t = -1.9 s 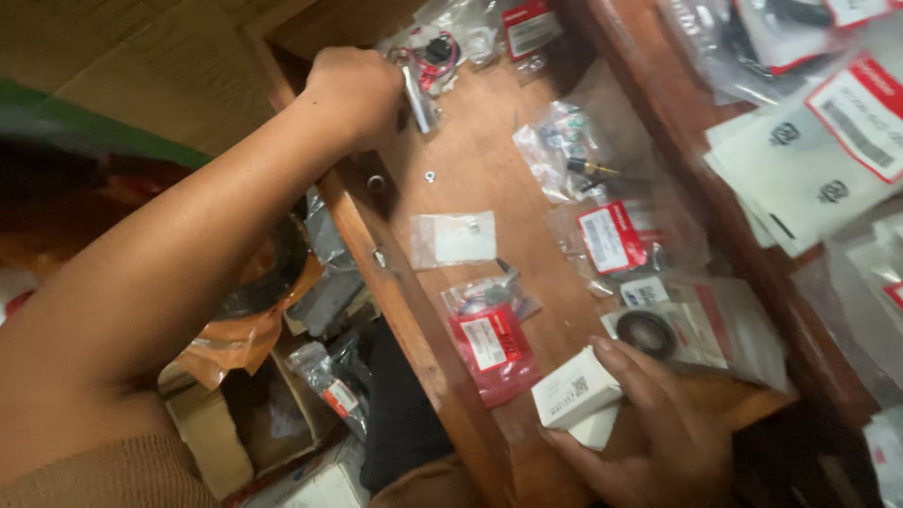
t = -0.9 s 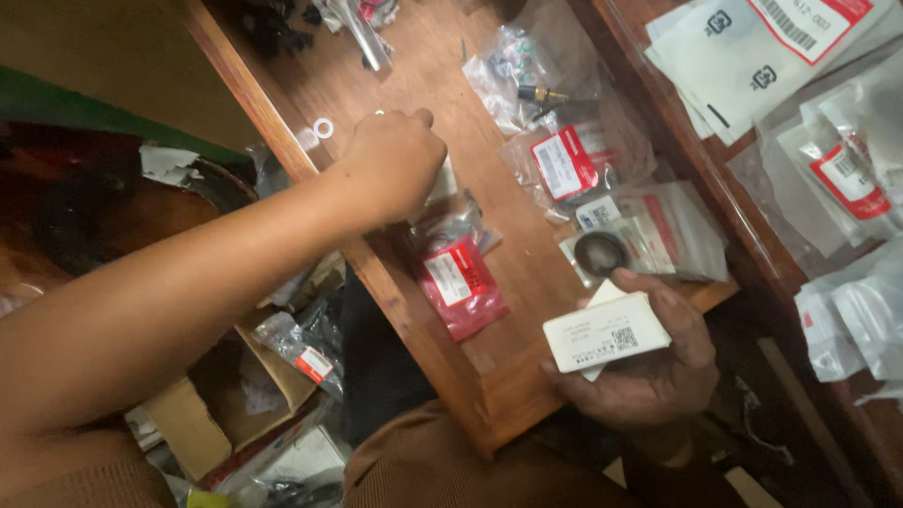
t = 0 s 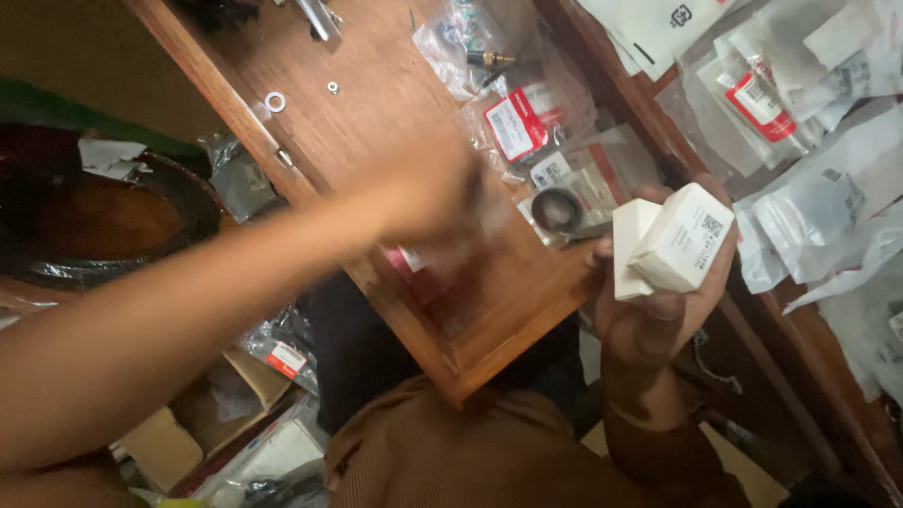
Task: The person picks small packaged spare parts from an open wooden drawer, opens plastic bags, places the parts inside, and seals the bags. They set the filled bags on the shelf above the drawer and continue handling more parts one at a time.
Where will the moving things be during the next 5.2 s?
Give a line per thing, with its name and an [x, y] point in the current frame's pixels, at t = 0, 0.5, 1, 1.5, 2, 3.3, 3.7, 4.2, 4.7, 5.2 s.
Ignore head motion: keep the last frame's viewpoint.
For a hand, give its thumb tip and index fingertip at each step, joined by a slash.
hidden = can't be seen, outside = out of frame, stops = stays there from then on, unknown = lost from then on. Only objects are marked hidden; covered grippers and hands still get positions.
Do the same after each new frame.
pair of small white boxes: [674, 243] [639, 249] [629, 252] [631, 251] [612, 251] [597, 253] [595, 256] [590, 262] stops
flat clear packet of small metal parts: [487, 214] [541, 255] [533, 257] [528, 258] stops
red plastic parts bag: [418, 271] [418, 271] [418, 271] [418, 271] [432, 260] [439, 117] outside [308, 30] [311, 82] [311, 82]
clear bag with grey wired part: [409, 205] [409, 205] [409, 205] [409, 205] [409, 205] [409, 205] [409, 205] [409, 205] [425, 207] [370, 136]
left hand: [459, 234]/[453, 209] [524, 259]/[531, 235] [508, 256]/[516, 231] [547, 238]/[536, 200] [409, 224]/[414, 193] [381, 126]/[388, 90] [246, 15]/outside [295, 47]/[294, 30] [440, 214]/[408, 172] [351, 137]/[370, 102]
right hand: [673, 299]/[704, 186] [628, 315]/[667, 186] [606, 320]/[662, 192] [608, 321]/[662, 193] [574, 311]/[644, 199] [563, 311]/[631, 199] [556, 308]/[627, 205] stops

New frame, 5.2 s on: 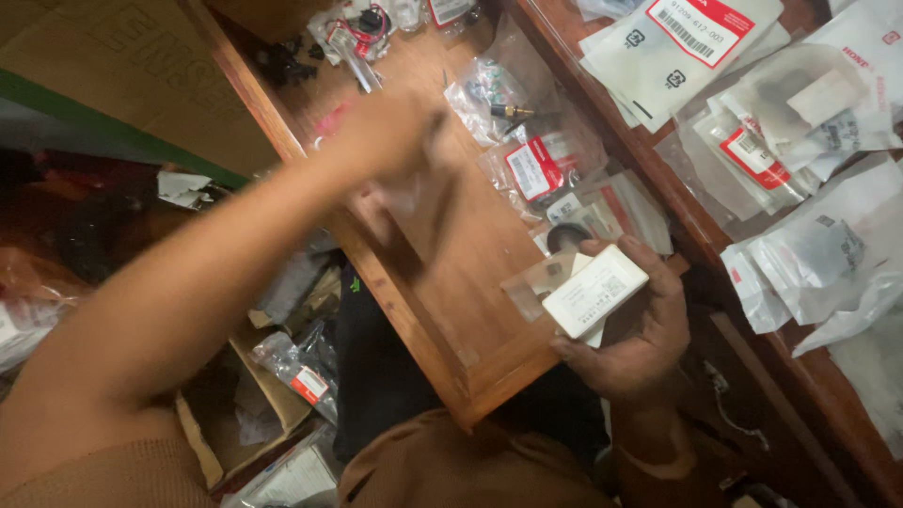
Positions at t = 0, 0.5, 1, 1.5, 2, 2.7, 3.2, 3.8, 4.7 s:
pair of small white boxes: [594, 294] [587, 292] [526, 280] [510, 279] [510, 274] [510, 275] [441, 270] [425, 288] [421, 274]
clear bag with grey wired part: [402, 176] [302, 101] [418, 209] [411, 203] stops
black switch with pink wires: [367, 27] [367, 27] [367, 27] [369, 16] [329, 29] [285, 62] stops
left hand: [386, 177]/[405, 147] [313, 76]/[302, 39] [410, 194]/[437, 169] [376, 46]/[360, 3] [313, 24]/outside [373, 41]/[360, 21] outside outside [314, 81]/[331, 85]
right hand: [558, 339]/[631, 246] [550, 336]/[618, 244] [508, 314]/[548, 224] [497, 322]/[518, 226] [497, 319]/[524, 231] [496, 321]/[519, 235] [450, 303]/[430, 228] [451, 321]/[409, 257] [595, 205]/[583, 182]

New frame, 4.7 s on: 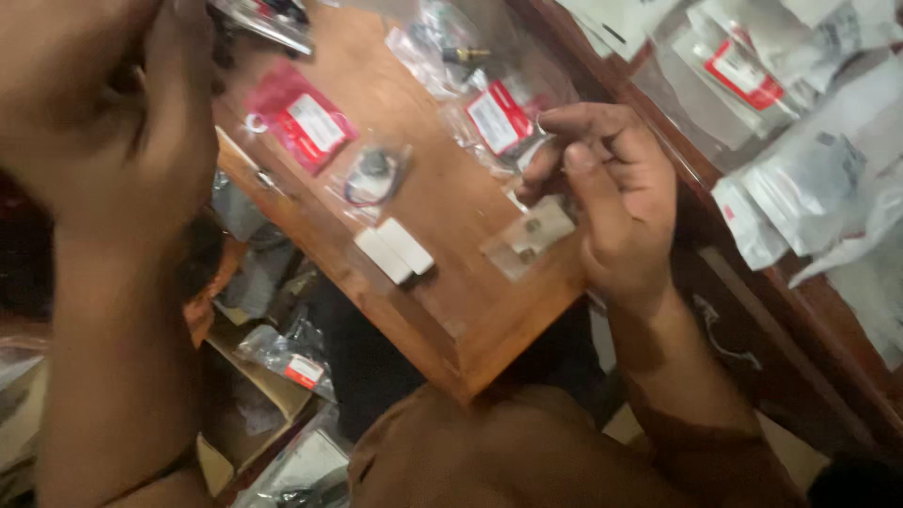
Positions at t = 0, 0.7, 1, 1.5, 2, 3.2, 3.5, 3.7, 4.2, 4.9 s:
red plastic parts bag: [301, 117] [301, 117] [301, 117] [313, 113] [326, 108] [455, 210] [507, 244] [494, 217] [467, 176] [560, 167]
clear bag with metal clip: hidden [479, 213] [527, 129] [461, 142] [463, 219] [539, 178] [547, 182] [549, 192] [552, 214] [547, 255]
left hand: [215, 47]/[238, 50] [408, 180]/[369, 158] [346, 109]/[262, 20] [376, 119]/[360, 69] [363, 140]/[367, 71] [459, 238]/[463, 196] [498, 248]/[503, 217] [488, 219]/[492, 189] [482, 192]/[458, 182] [303, 79]/[298, 44]
right hand: [570, 155]/[555, 129] [543, 189]/[599, 5] [657, 111]/outside [545, 130]/[504, 103] [498, 238]/[464, 191] [553, 168]/[523, 145] [509, 197]/[491, 137] [501, 207]/[478, 164] [559, 149]/[537, 102] [578, 150]/[551, 111]

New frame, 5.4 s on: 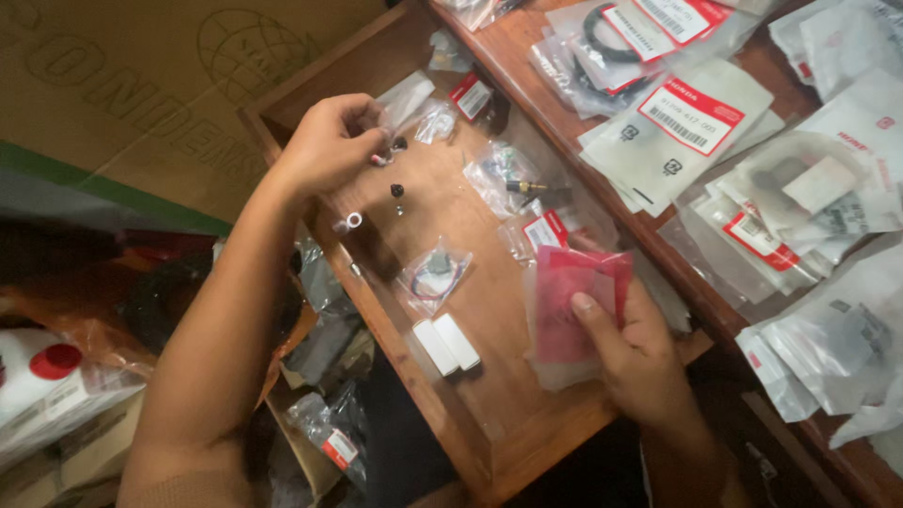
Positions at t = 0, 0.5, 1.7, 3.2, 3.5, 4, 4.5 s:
red plastic parts bag: [578, 303] [578, 297] [603, 348] [584, 331] [580, 336] [574, 337] [569, 334]
clear bag with metal clip: [562, 353] [558, 351] [573, 382] [558, 364] [555, 371] [550, 369] [545, 365]
silver tube in clear wrap: [378, 152] [431, 165] [403, 245] stops
small crumpled clear packet: [436, 121] [436, 121] [436, 121] [417, 87] [420, 84] hidden hidden
left hand: [383, 136]/[383, 135] [412, 182]/[404, 172] [359, 172]/[351, 146] [407, 80]/[413, 93] [423, 98]/[419, 86] [446, 118]/[450, 108] [467, 125]/[460, 114]
right hand: [579, 296]/[577, 246] [580, 293]/[580, 243] [606, 354]/[605, 305] [586, 331]/[582, 286] [584, 338]/[580, 293] [578, 337]/[571, 294] [575, 334]/[567, 290]

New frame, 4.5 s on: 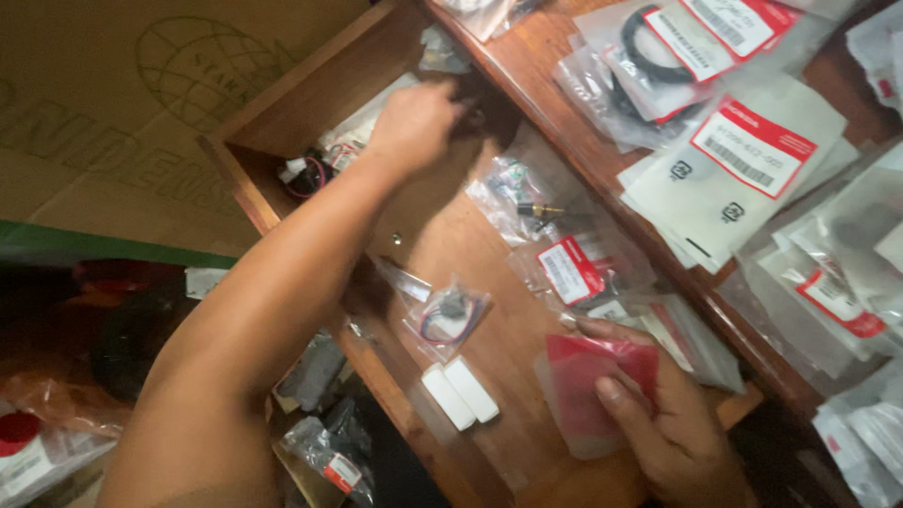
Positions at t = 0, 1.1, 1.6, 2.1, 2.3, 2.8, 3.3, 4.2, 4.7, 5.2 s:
red plastic parts bag: [600, 384] [603, 386] [596, 389] [593, 385] [594, 385] [595, 380] [589, 380] [583, 388] [586, 367] [589, 368]
red-labelled bag with dark part: [473, 116] [411, 143] hidden hidden hidden hidden hidden hidden hidden hidden
folded white paper: [370, 113] [370, 113] [370, 113] [370, 113] [412, 92] [390, 85] [436, 137] [444, 73] hidden hidden
red-labelled gasket packets: [346, 150] [346, 150] [346, 150] [362, 187] [366, 197] [383, 217] stops
small clear bag with beige part: [443, 51] [443, 51] [443, 51] [443, 51] [443, 51] [443, 51] [443, 51] [448, 89] [496, 340] [559, 414]
left hand: [464, 132]/[456, 119] [422, 143]/[425, 115] [300, 135]/[294, 116] [407, 148]/[376, 131] [393, 131]/[383, 120] [366, 64]/[370, 79] [425, 141]/[412, 117] [419, 103]/[427, 82] [388, 374]/[420, 314] [511, 398]/[479, 383]
right hand: [608, 386]/[593, 332] [607, 385]/[593, 331] [605, 393]/[589, 340] [602, 386]/[587, 334] [601, 383]/[585, 330] [602, 381]/[586, 328] [596, 379]/[584, 322] [592, 386]/[578, 334] [592, 366]/[577, 321] [598, 367]/[583, 328]

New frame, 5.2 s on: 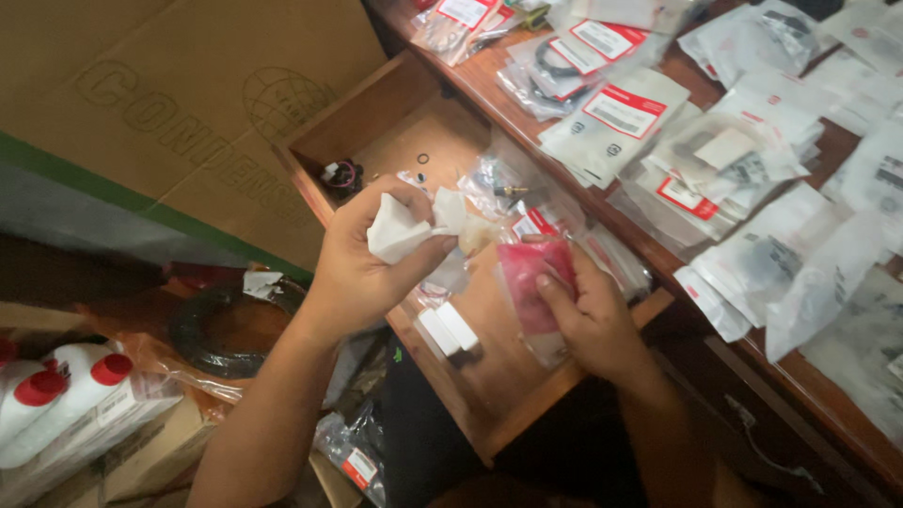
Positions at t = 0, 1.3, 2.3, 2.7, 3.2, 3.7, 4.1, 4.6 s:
red plastic parts bag: [536, 282] [539, 282] [433, 377] [430, 404] [434, 444] [435, 436] stops
folded white paper: [398, 230] [382, 237] [460, 217] [503, 292] [475, 219] [540, 298] [513, 312] [439, 222]
small clear bag with beige part: [466, 223] [435, 253] [486, 233] [505, 323] [481, 235] [537, 317] [534, 331] [517, 331]
left hand: [450, 244]/[427, 224] [423, 265]/[415, 248] [455, 255]/[454, 239] [489, 328]/[512, 313] [429, 266]/[441, 242] [534, 339]/[529, 317] [494, 322]/[497, 317] [413, 245]/[422, 234]
right hand: [541, 278]/[531, 254] [546, 276]/[538, 250] [442, 380]/[433, 350] [441, 420]/[426, 379] [454, 446]/[430, 423] [450, 440]/[433, 412] [447, 448]/[434, 408] [447, 452]/[438, 406]

